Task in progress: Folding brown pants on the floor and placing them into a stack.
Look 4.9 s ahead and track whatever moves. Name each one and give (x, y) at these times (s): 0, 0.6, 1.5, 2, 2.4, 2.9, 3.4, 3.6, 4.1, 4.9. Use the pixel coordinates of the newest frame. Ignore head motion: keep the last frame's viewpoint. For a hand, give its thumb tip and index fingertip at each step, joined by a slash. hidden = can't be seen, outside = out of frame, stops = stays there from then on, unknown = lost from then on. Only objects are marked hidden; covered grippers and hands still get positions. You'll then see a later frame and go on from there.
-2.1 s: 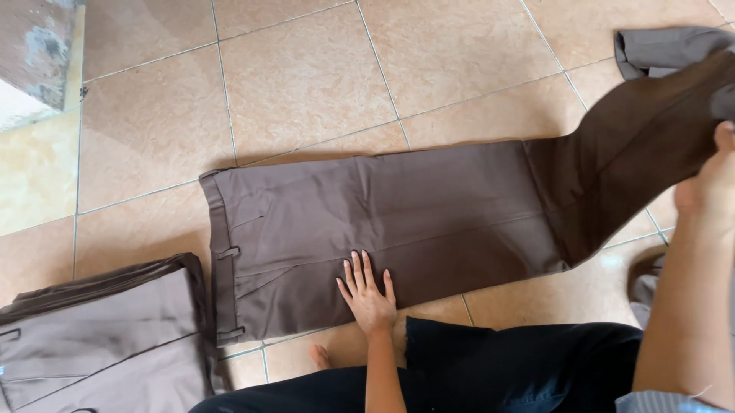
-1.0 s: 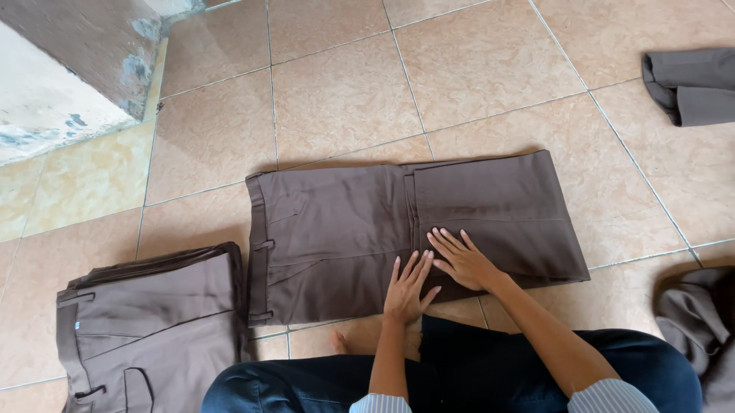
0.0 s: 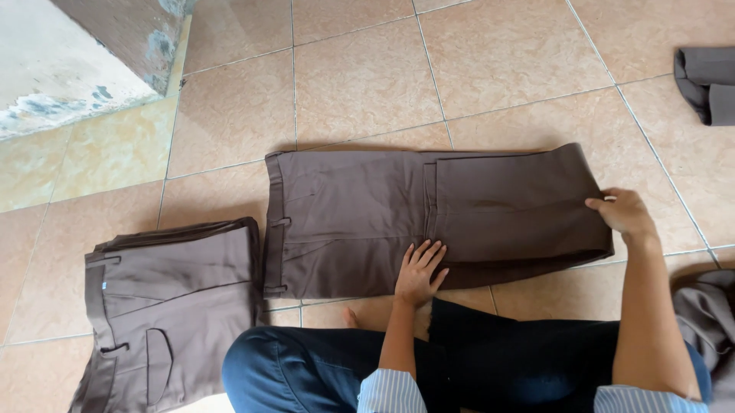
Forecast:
brown pants: (431, 220) (521, 255) (444, 244) (446, 248) (465, 202) (438, 245) (438, 243) (441, 247) (378, 248) outside
left hand: (447, 271)/(444, 247) (543, 271)/(541, 255) (366, 207)/(351, 196) (385, 234)/(363, 233) (364, 222)/(352, 206) (332, 231)/(330, 238) (379, 241)/(357, 242) (380, 240)/(363, 241) (311, 195)/(305, 188) (85, 356)/(74, 364)
right hand: (591, 208)/(601, 201) (691, 199)/(702, 184) (476, 240)/(489, 221) (504, 226)/(521, 223) (543, 209)/(548, 191) (538, 253)/(514, 258) (487, 236)/(495, 213) (507, 228)/(523, 214) (468, 218)/(465, 214) (244, 322)/(245, 299)

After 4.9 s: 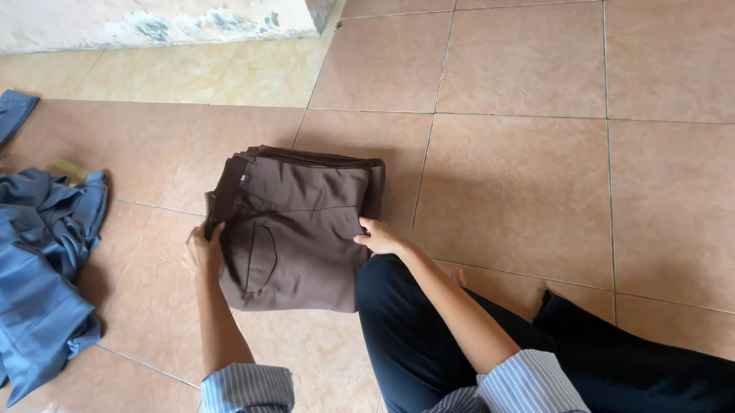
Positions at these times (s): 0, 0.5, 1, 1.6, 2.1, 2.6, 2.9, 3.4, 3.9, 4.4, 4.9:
brown pants: (293, 235) (463, 242) stops
brown pants: hidden hidden outside outside outside outside outside (615, 232) outside (635, 243) outside
left hand: (226, 222)/(215, 225) (262, 182)/(232, 164) (535, 241)/(538, 216) (507, 241)/(501, 227) (504, 237)/(501, 217) (558, 191)/(561, 220) (535, 224)/(540, 197) (496, 169)/(502, 143) (633, 267)/(615, 161) (575, 188)/(580, 181) (529, 164)/(524, 159)
right hand: (355, 240)/(356, 221) (381, 237)/(381, 241) outside outside outside (647, 249)/(647, 241) (604, 259)/(599, 250) (687, 260)/(699, 268) (679, 249)/(697, 211) (702, 282)/(716, 241) outside

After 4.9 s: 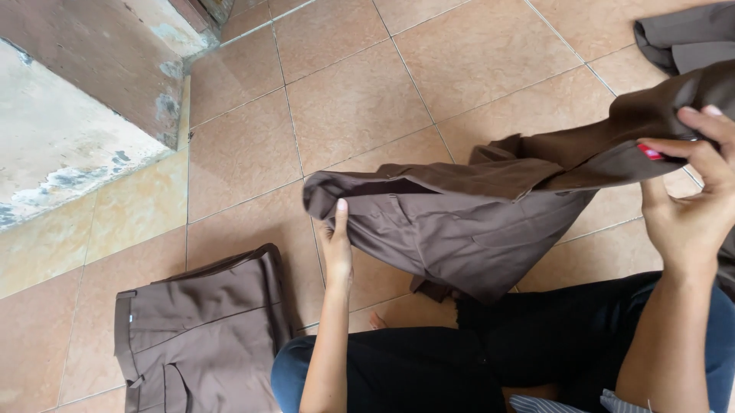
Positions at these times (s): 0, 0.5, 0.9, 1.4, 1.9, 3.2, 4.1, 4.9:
brown pants: (482, 218) (481, 230) (493, 240) (481, 252) (487, 254) (446, 251) (364, 272) (362, 281)
left hand: (343, 208)/(345, 203) (398, 241)/(367, 209) (420, 262)/(408, 278) (417, 224)/(393, 212) (439, 277)/(450, 267) (406, 237)/(412, 212) (196, 247)/(160, 259) (220, 248)/(190, 247)
right hand: (634, 162)/(643, 150) (543, 250)/(524, 241) (521, 250)/(503, 213) (454, 332)/(440, 328) (493, 266)/(485, 254) (475, 260)/(474, 216) (463, 273)/(453, 244) (470, 257)/(458, 256)

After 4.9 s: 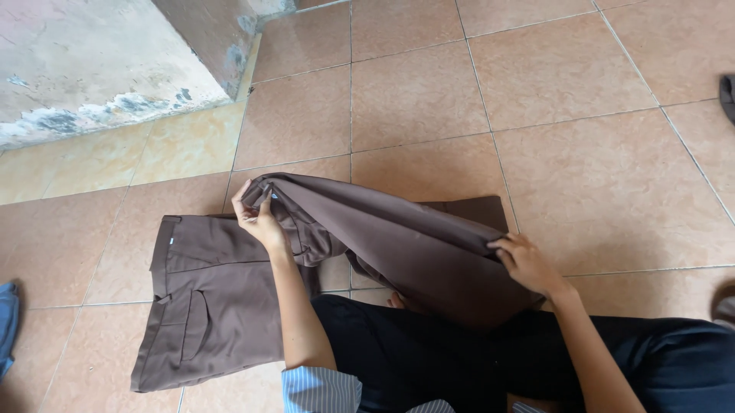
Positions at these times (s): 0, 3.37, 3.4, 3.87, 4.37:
brown pants: (402, 247) (518, 215) (515, 216) (538, 227) (559, 223)
left hand: (274, 190)/(250, 181) (451, 260)/(427, 242) (451, 260)/(427, 241) (449, 253)/(435, 245) (445, 252)/(435, 246)
right hand: (503, 255)/(490, 251) outside outside outside outside

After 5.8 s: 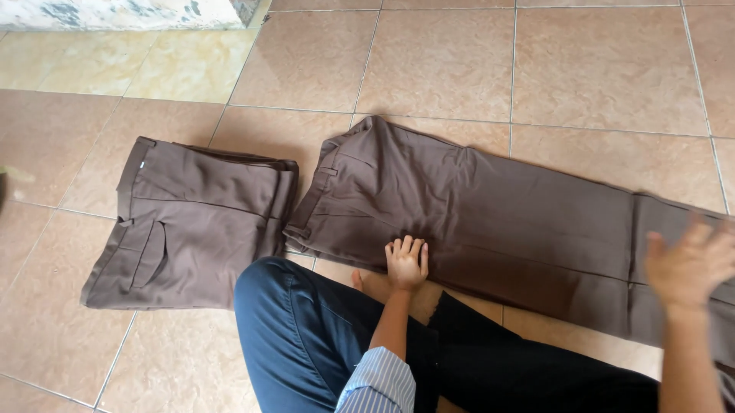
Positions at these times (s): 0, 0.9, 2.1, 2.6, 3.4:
left hand: (426, 247)/(423, 246) (344, 147)/(330, 143) (331, 119)/(305, 109) (355, 171)/(338, 149) (463, 247)/(460, 229)

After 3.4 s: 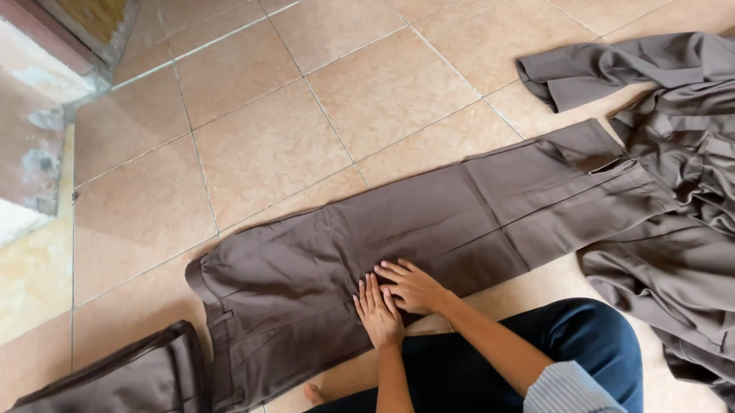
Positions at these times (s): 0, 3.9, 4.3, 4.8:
brown pants: (431, 235) (429, 234) (389, 241) (389, 243)
left hand: (387, 290)/(375, 273) (400, 277)/(387, 257) (399, 276)/(386, 256) (405, 279)/(388, 262)
right hand: (393, 299)/(381, 284) (555, 131)/(564, 138) (469, 188)/(475, 200) (400, 241)/(393, 227)

